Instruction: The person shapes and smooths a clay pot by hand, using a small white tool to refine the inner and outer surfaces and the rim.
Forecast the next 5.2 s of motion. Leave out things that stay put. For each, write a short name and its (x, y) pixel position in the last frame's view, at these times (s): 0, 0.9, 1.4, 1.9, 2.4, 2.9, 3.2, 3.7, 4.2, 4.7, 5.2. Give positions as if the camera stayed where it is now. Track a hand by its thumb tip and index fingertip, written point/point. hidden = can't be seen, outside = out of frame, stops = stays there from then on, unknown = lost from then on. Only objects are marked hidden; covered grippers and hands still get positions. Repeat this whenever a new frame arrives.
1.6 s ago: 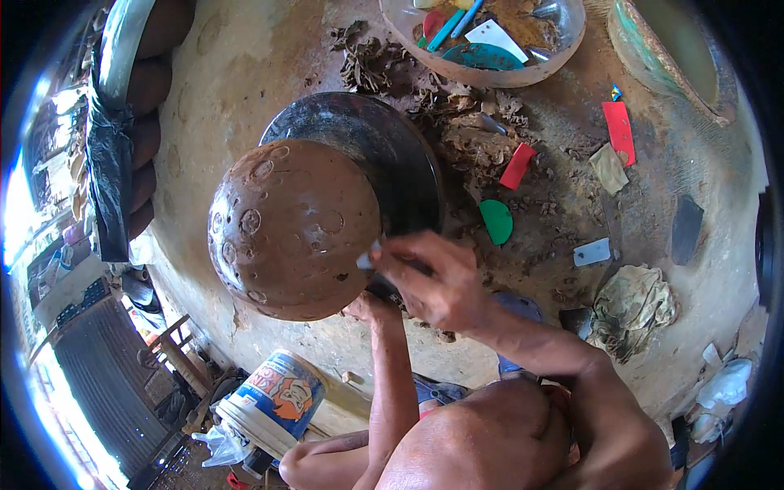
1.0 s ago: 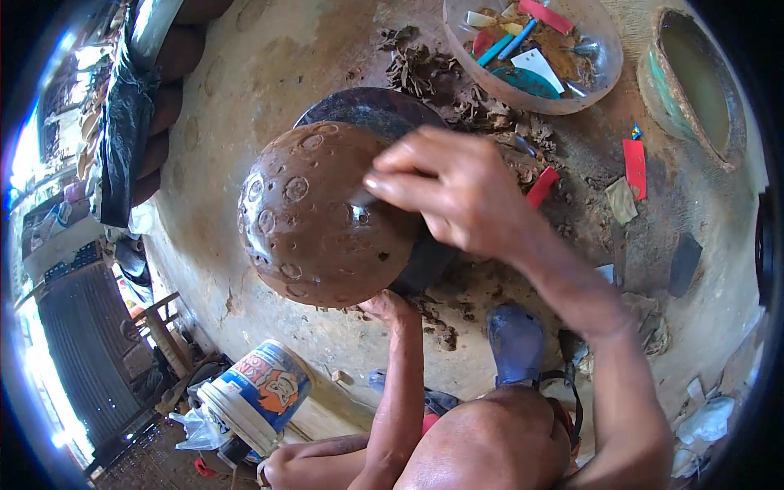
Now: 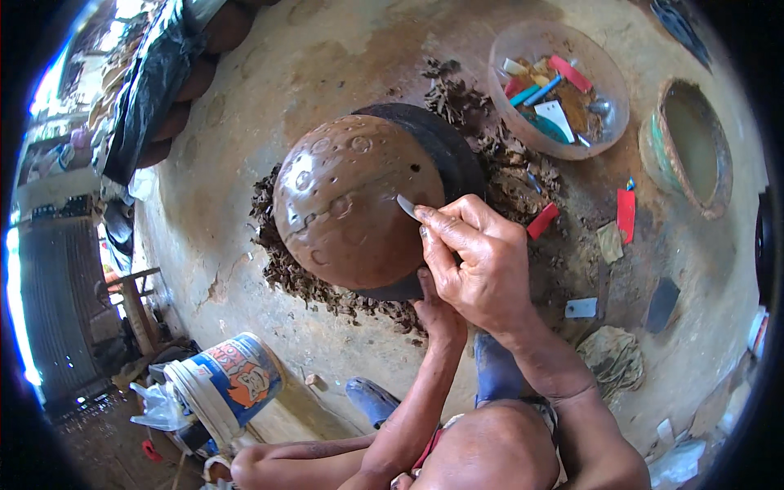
round brown clay pot: (358, 202) (384, 175) (388, 171) (383, 177) (368, 183) (366, 194) (360, 200) (348, 201) (347, 197) (340, 194) (326, 205)
small white scraper: (408, 207) (344, 194) (410, 253) (390, 118) (436, 250) (516, 115) (544, 61) (423, 214) (414, 138) (453, 162) (429, 215)
left hand: (422, 269)/(427, 263) (401, 272)/(389, 267) (409, 274)/(397, 267) (363, 260)/(363, 258) (353, 264)/(352, 260) (326, 241)/(329, 230) (318, 238)/(320, 226) (326, 246)/(323, 229) (338, 254)/(333, 244) (352, 273)/(351, 265) (345, 279)/(352, 267)
right hand: (447, 220)/(433, 197) (379, 200)/(361, 189) (434, 273)/(407, 262) (410, 112)/(395, 103) (469, 249)/(458, 240) (583, 96)/(578, 92) (554, 71)/(550, 68) (453, 230)/(435, 212) (439, 151)/(426, 136) (466, 178)/(455, 164) (448, 233)/(438, 220)

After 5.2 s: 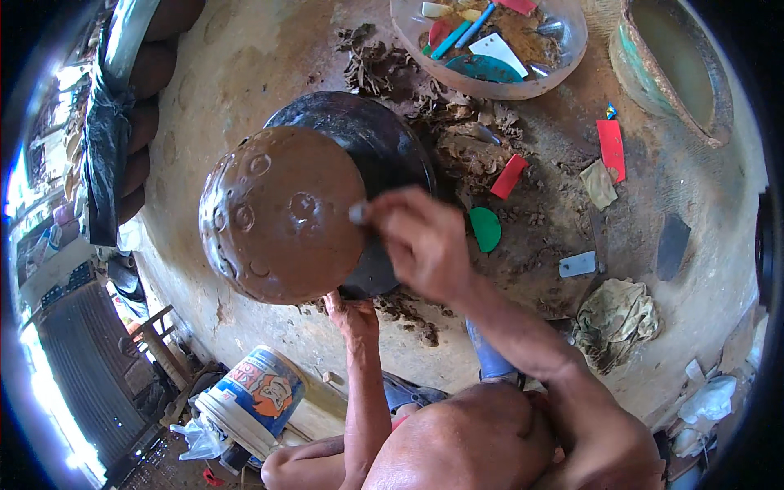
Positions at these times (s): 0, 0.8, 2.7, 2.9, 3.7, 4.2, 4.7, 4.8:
round brown clay pot: (283, 214) (274, 218) (294, 199) (309, 188) (311, 187) (306, 191) stops
small white scraper: (359, 213) (336, 260) (250, 203) (222, 212) (250, 245) (355, 149) (340, 247) (323, 153)
left hand: (320, 282)/(326, 266) (397, 265)/(407, 248) (403, 253)/(399, 243) (419, 242)/(421, 237) (356, 263)/(352, 258) (371, 260)/(373, 253) (399, 253)/(406, 232) (361, 261)/(372, 245)
right hand: (388, 225)/(368, 216) (384, 254)/(357, 240) (274, 214)/(267, 199) (237, 212)/(235, 200) (279, 236)/(260, 234) (378, 145)/(359, 136) (372, 241)/(347, 239) (359, 158)/(337, 155)

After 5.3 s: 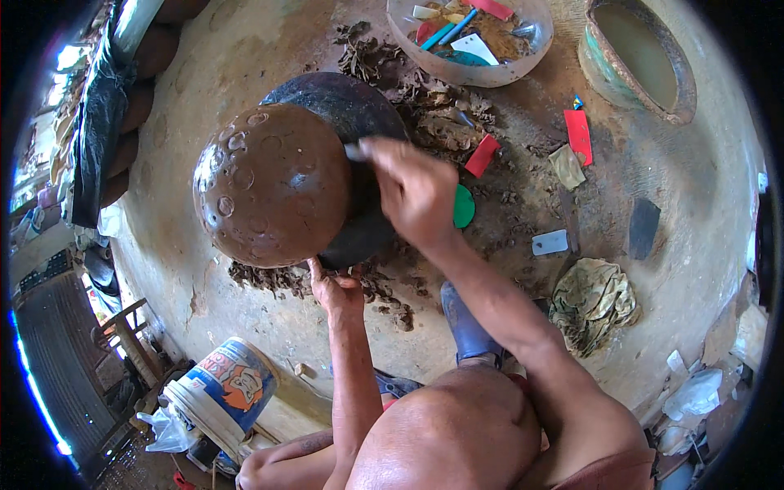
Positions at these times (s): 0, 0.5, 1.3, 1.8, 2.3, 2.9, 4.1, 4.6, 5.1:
round brown clay pot: (272, 185) (273, 191) (276, 188) (284, 184) (306, 165) (314, 159) (315, 143) stops
small white scraper: (355, 152) (318, 232) (362, 153) (343, 188) (263, 164) (257, 207) (303, 95) (256, 242) (264, 229)
left hand: (303, 253)/(316, 244) (327, 256)/(347, 234) (319, 250)/(335, 239) (362, 239)/(372, 228) (334, 244)/(331, 239) (341, 241)/(337, 239) (353, 235)/(361, 231) (338, 237)/(337, 234) (349, 237)/(345, 236)
right hand: (371, 160)/(357, 148) (354, 232)/(329, 222) (379, 153)/(367, 142) (366, 202)/(356, 188) (273, 179)/(267, 160) (280, 196)/(268, 192) (316, 90)/(306, 81) (279, 231)/(258, 236) (298, 235)/(268, 229)

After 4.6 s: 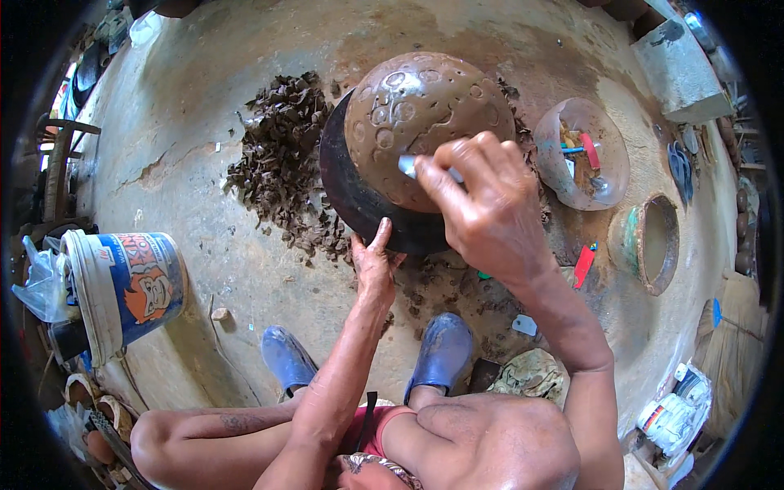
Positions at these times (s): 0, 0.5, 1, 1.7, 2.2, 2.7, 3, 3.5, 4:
round brown clay pot: (429, 131) (427, 131) (405, 131) (354, 120) (350, 117) (340, 110) (352, 116) (351, 124) (366, 114)
black pottery turntable: (412, 165) (409, 167) (410, 166) (384, 153) (384, 154) (378, 148) (393, 158) stops
small white scraper: (410, 167) (421, 164) (519, 132) (459, 198) (452, 192) (486, 134) (470, 168) stops
left hand: (387, 217)/(372, 214) (395, 225)/(377, 221) (343, 204)/(336, 205) (305, 175)/(314, 174) (309, 180)/(317, 179) (300, 156)/(306, 154) (324, 201)/(332, 205) (315, 172)/(325, 170) (311, 172)/(321, 180)
right hand: (443, 179)/(426, 166) (442, 195)/(433, 168) (533, 150)/(536, 134) (467, 218)/(471, 199) (451, 219)/(459, 201) (490, 144)/(492, 132) (472, 188)/(476, 174) stops

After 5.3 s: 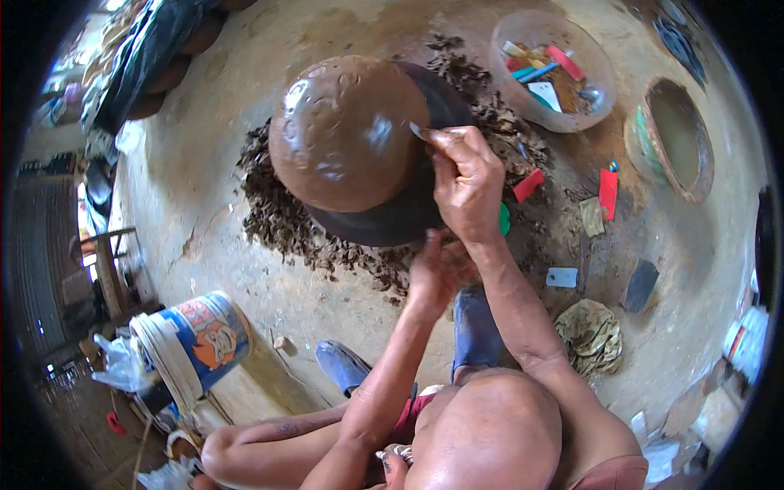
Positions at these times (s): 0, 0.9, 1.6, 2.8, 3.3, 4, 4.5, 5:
round brown clay pot: (349, 134) (381, 126) (378, 123) (392, 113) (391, 112) (386, 117) (371, 129) (357, 135)
black pottery turntable: (383, 154) (388, 156) (390, 155) (402, 150) (397, 152) (391, 157) stops
small white scraper: (418, 130) (372, 158) (386, 154) (322, 150) (330, 155) (385, 186) (436, 105) (380, 220)
left hand: (409, 230)/(433, 231) (328, 209)/(330, 207) (398, 226)/(402, 220) (461, 206)/(480, 212) (404, 212)/(424, 220) (417, 214)/(431, 213) (439, 218)/(452, 218) (346, 220)/(364, 215)
right hand: (436, 149)/(428, 133) (401, 173)/(386, 157) (408, 165)/(393, 152) (353, 157)/(327, 149) (362, 153)/(329, 154) (419, 192)/(384, 190) (458, 114)/(443, 101) (404, 223)/(395, 214)

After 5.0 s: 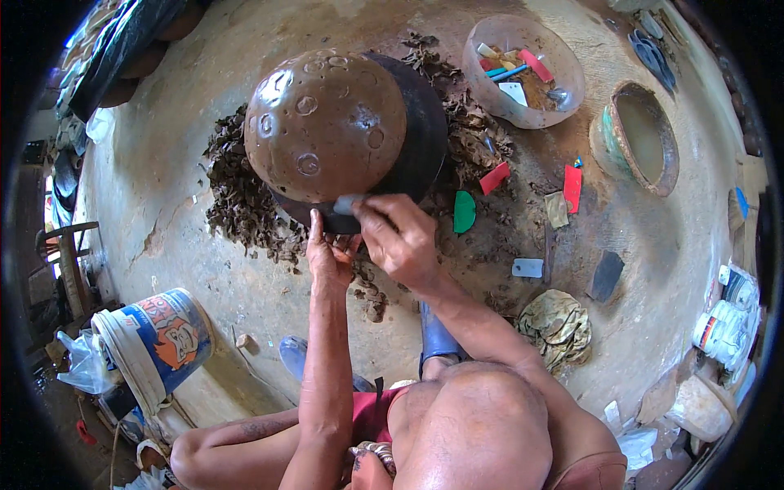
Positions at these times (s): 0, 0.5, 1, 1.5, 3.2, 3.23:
round brown clay pot: (325, 126) (330, 126) (333, 124) (322, 129) (337, 143) (331, 147)
black pottery turntable: (355, 143) (356, 143) (358, 143) (353, 146) (362, 118) (362, 118)
small white scraper: (348, 205) (382, 141) (396, 132) (362, 202) hidden hidden
left hand: (309, 210)/(327, 207) (347, 216)/(368, 219) (356, 216)/(375, 214) (375, 222)/(387, 208) (255, 142)/(298, 143) (255, 142)/(298, 143)
right hand: (371, 209)/(363, 197) (400, 156)/(394, 146) (413, 148)/(400, 135) (381, 211)/(372, 198) (366, 73)/(378, 85) (356, 71)/(373, 76)

